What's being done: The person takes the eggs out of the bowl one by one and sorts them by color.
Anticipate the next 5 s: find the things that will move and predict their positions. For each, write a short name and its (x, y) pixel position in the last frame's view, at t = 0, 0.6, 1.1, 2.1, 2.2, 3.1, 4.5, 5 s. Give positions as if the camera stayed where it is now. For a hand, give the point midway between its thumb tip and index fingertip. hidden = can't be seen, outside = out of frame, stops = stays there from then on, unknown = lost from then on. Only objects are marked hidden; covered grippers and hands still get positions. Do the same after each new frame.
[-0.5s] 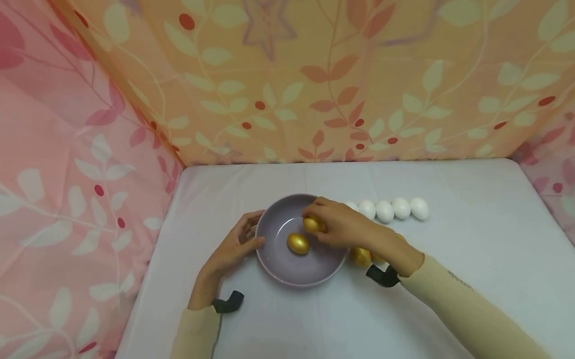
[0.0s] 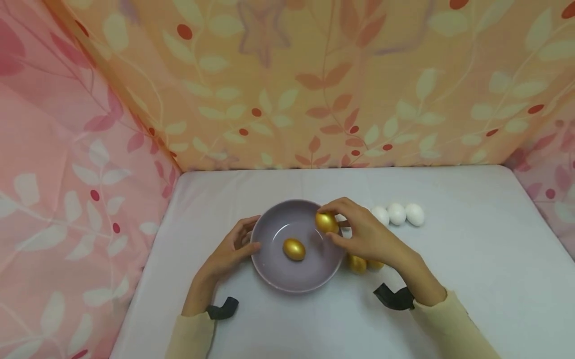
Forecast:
golden egg: (327, 223) (347, 230) (380, 223) (413, 240) (414, 244) (413, 249) hidden (414, 247)
right hand: (323, 226) (344, 234) (380, 226) (410, 239) (409, 242) (406, 246) (349, 218) (315, 222)

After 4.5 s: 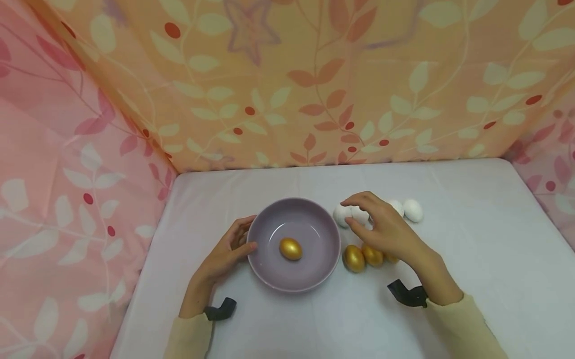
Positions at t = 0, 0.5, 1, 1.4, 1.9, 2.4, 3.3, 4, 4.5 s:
golden egg: (290, 249) (290, 249) (290, 249) (289, 248) (283, 244) (281, 242) (297, 227) (321, 222) (339, 228)
right hand: (345, 215) (310, 220) (291, 234) (286, 248) (276, 244) (275, 244) (291, 230) (317, 227) (336, 231)

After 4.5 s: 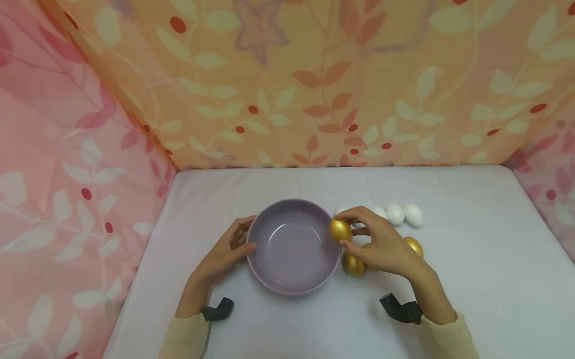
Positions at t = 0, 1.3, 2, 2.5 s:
golden egg: (341, 230) (418, 226) (430, 237) (429, 245)
right hand: (338, 233) (416, 229) (429, 238) (425, 244)

